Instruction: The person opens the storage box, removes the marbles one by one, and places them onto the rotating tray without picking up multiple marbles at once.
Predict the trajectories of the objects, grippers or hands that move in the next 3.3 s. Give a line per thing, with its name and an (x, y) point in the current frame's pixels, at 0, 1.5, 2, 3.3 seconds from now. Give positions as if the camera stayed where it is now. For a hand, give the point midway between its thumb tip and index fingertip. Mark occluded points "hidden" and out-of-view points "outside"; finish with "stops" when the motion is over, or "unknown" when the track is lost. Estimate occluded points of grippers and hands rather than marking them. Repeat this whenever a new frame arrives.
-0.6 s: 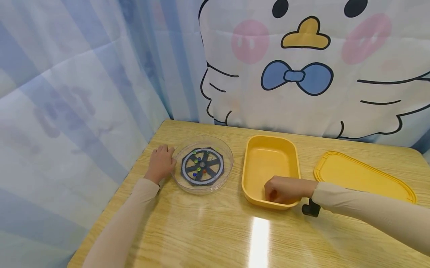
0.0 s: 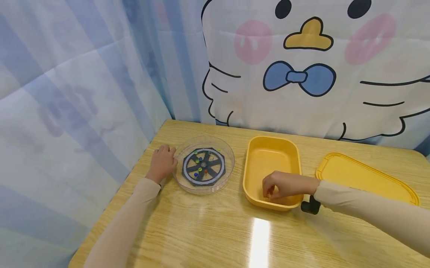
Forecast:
small glass marble: (267, 198) (212, 154) (211, 165) hidden
right hand: (267, 198) (215, 155) (213, 165) unknown

